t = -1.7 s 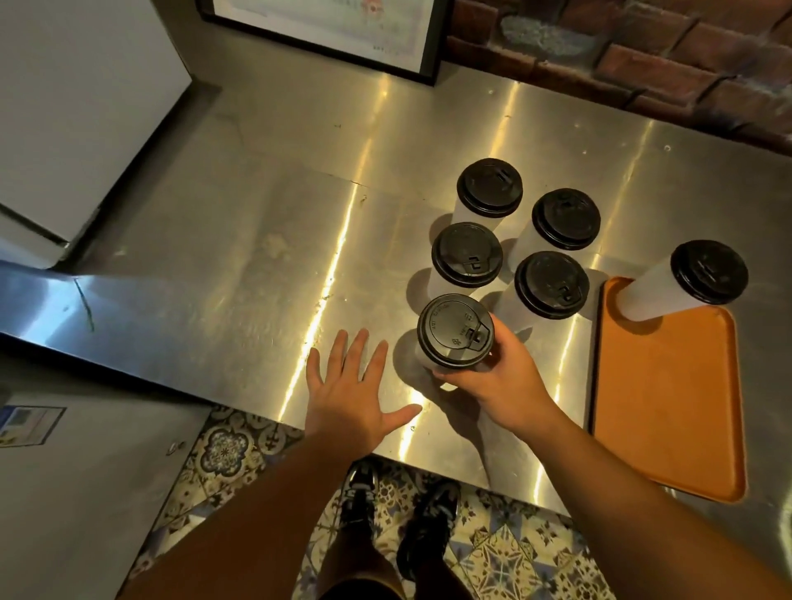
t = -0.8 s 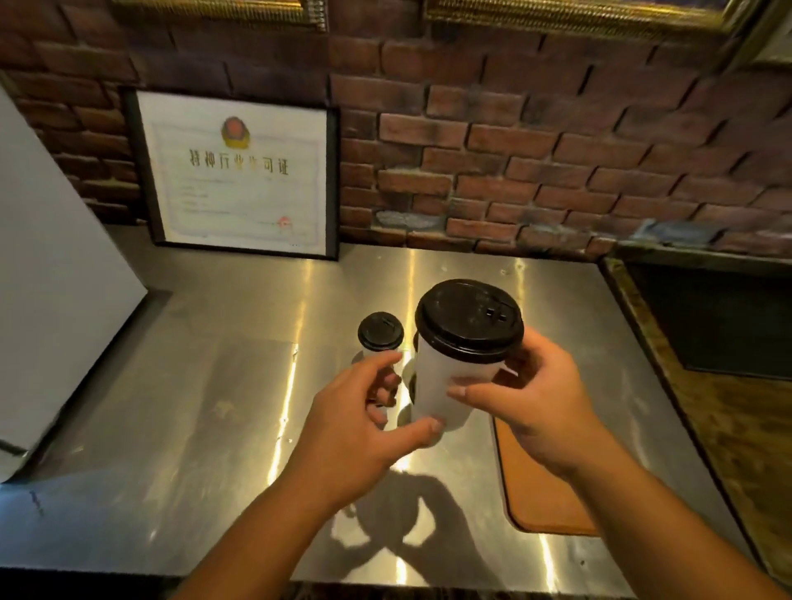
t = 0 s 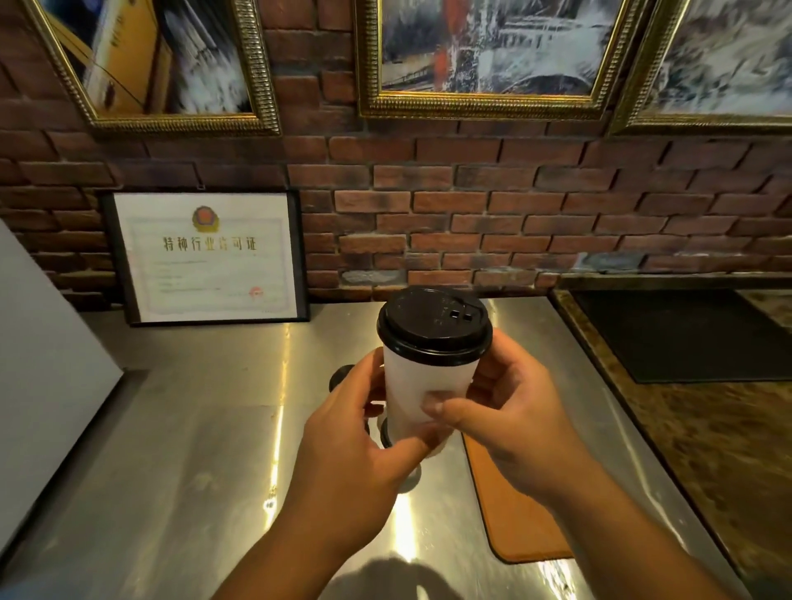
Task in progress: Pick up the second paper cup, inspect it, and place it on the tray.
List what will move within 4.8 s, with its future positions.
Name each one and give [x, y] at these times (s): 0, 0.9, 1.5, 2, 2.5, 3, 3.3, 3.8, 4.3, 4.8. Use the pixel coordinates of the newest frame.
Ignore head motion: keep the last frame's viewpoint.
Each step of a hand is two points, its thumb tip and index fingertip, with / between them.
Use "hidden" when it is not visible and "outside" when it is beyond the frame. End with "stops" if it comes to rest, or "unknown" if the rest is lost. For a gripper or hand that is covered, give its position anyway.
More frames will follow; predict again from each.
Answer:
white paper cup with black lid: [431, 369] [412, 381] stops
left hand: [452, 431]/[412, 357] [456, 446]/[406, 356] [452, 448]/[407, 357] [454, 456]/[404, 360] [454, 461]/[405, 361] [451, 468]/[398, 366] [454, 467]/[388, 359] [456, 461]/[389, 355] [460, 459]/[394, 359] [456, 452]/[404, 363]
right hand: [423, 406]/[437, 326] [399, 440]/[415, 344] [397, 437]/[424, 337] [403, 440]/[421, 341] [401, 437]/[422, 345] [401, 440]/[424, 346] [393, 432]/[424, 342] [401, 432]/[427, 342] stops

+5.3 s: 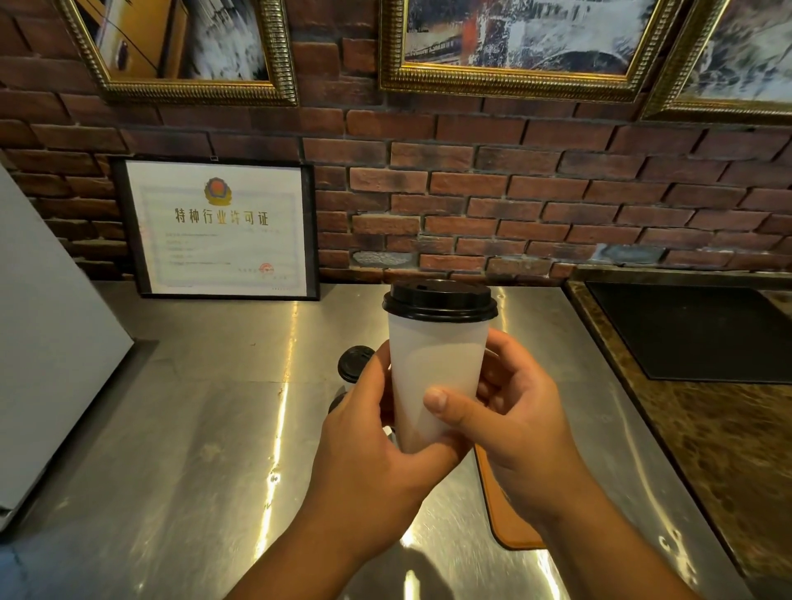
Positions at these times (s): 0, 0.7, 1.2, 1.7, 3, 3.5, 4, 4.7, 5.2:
white paper cup with black lid: [437, 367] [438, 369] [428, 366] [426, 364] [426, 371] stops
left hand: [478, 440]/[428, 351] [484, 442]/[421, 345] [476, 451]/[405, 345] [463, 438]/[401, 346] [464, 452]/[417, 355] [463, 439]/[417, 348] [463, 446]/[420, 360] [463, 451]/[421, 357] [448, 431]/[406, 360]
right hand: [433, 403]/[456, 322] [432, 408]/[454, 326] [416, 417]/[447, 328] [411, 420]/[444, 329] [407, 438]/[438, 337] [408, 434]/[438, 333] [404, 433]/[443, 335] [397, 445]/[432, 332] [401, 435]/[430, 327]

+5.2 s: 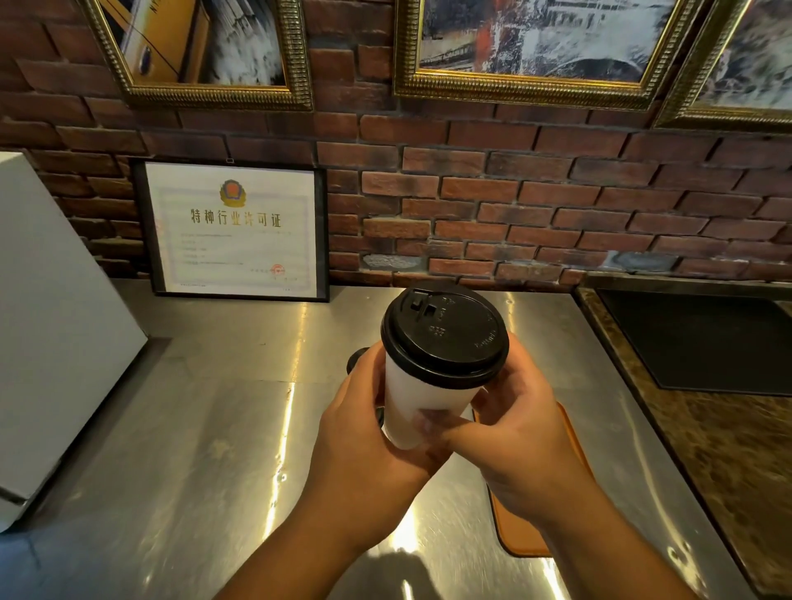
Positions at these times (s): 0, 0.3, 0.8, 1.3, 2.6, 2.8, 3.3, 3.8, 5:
left hand: [460, 431]/[418, 360] [480, 442]/[413, 338] [480, 445]/[415, 336] [473, 458]/[415, 341] [478, 467]/[415, 340] [476, 463]/[410, 340] [483, 460]/[405, 332] [487, 462]/[411, 331] [493, 465]/[425, 340]
right hand: [412, 434]/[443, 328] [415, 433]/[445, 327] [418, 426]/[446, 327] [412, 417]/[450, 319] [423, 406]/[451, 320] [419, 409]/[443, 321] [429, 404]/[449, 323] [431, 405]/[455, 322] [431, 407]/[458, 324]

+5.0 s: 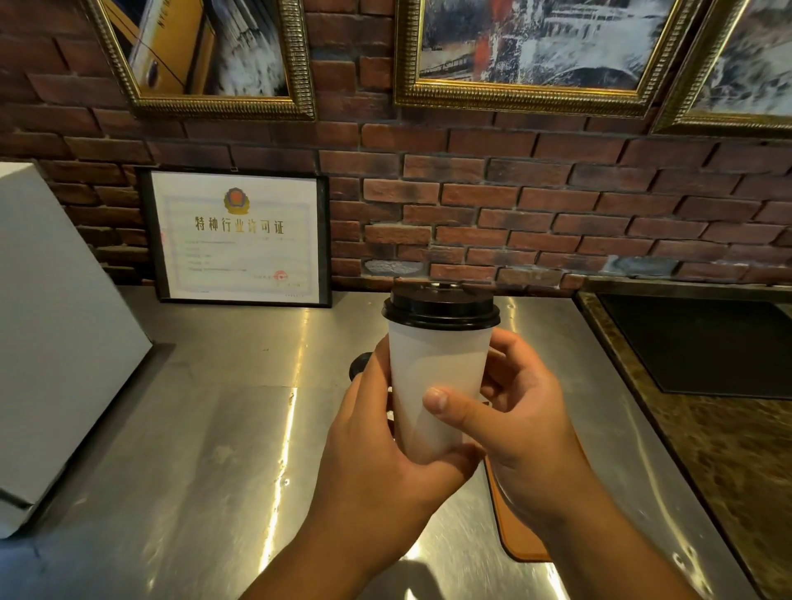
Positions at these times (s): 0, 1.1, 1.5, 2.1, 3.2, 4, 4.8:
white paper cup with black lid: [437, 371] [432, 377] [432, 380] [435, 385] [434, 382] [447, 381] [454, 384]
left hand: [493, 465]/[426, 343] [480, 465]/[415, 349] [479, 471]/[414, 353] [476, 475]/[404, 357] [466, 466]/[424, 361] [493, 460]/[428, 357] [495, 478]/[433, 365]
right hand: [431, 407]/[458, 327] [422, 424]/[450, 327] [424, 436]/[451, 329] [406, 444]/[452, 337] [412, 457]/[448, 344] [421, 452]/[464, 336] [433, 436]/[469, 325]

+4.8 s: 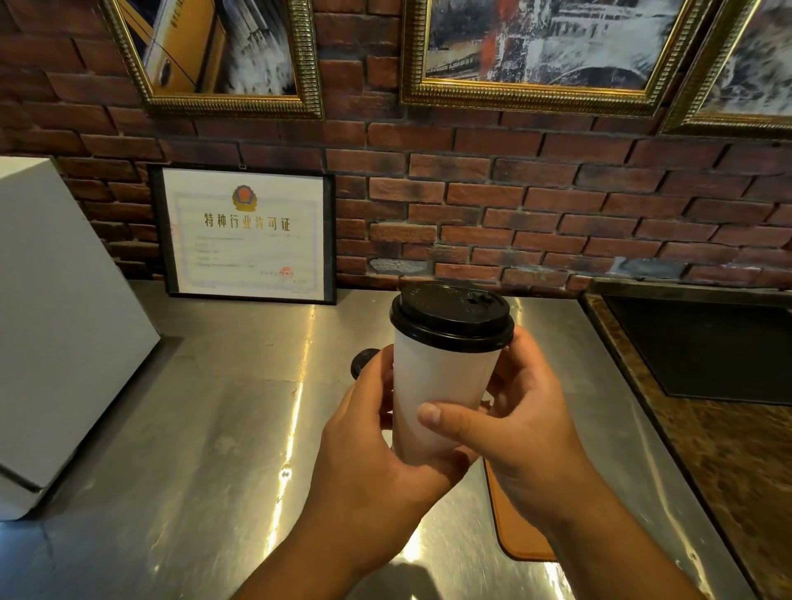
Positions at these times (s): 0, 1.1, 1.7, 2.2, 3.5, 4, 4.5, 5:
white paper cup with black lid: [444, 374] [438, 378] [438, 381] [438, 378] [443, 378] [448, 385] [464, 390] [462, 393]
left hand: [483, 467]/[425, 355] [492, 474]/[410, 341] [490, 467]/[413, 339] [485, 461]/[406, 332] [487, 438]/[411, 327] [493, 457]/[417, 335] [506, 455]/[440, 339] [501, 450]/[441, 341]
right hand: [421, 423]/[461, 317] [422, 418]/[468, 322] [426, 417]/[461, 321] [428, 408]/[462, 318] [509, 303]/[453, 299] [503, 325]/[452, 300] [517, 274]/[442, 305] [513, 272]/[429, 321]

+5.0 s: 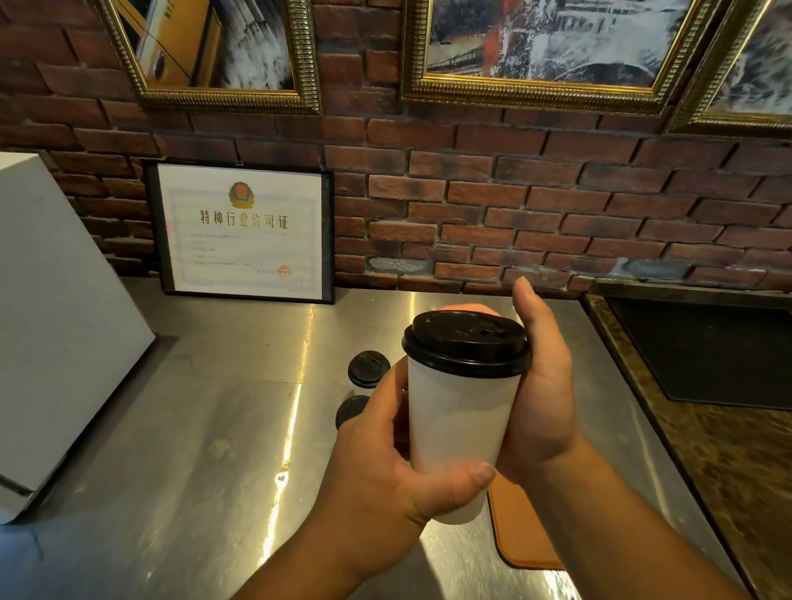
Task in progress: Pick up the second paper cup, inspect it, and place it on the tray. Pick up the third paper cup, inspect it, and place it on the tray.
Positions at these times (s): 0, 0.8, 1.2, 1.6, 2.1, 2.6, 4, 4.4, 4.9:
white paper cup with black lid: [462, 411] [442, 393] [444, 395] [450, 392] [479, 389] [514, 387] [567, 401] stops
left hand: [503, 474]/[440, 354] [483, 449]/[425, 342] [484, 456]/[421, 343] [492, 456]/[429, 346] [521, 451]/[453, 349] [543, 450]/[494, 360] [436, 555]/[368, 479] [432, 558]/[364, 480] [425, 557]/[367, 486]
right hand: [517, 283]/[427, 333] [450, 349]/[483, 275] [448, 352]/[486, 273] [447, 387]/[460, 322] [480, 394]/[481, 331] [510, 422]/[513, 348] [559, 419]/[567, 385] [558, 419]/[563, 387] [566, 465]/[572, 457]

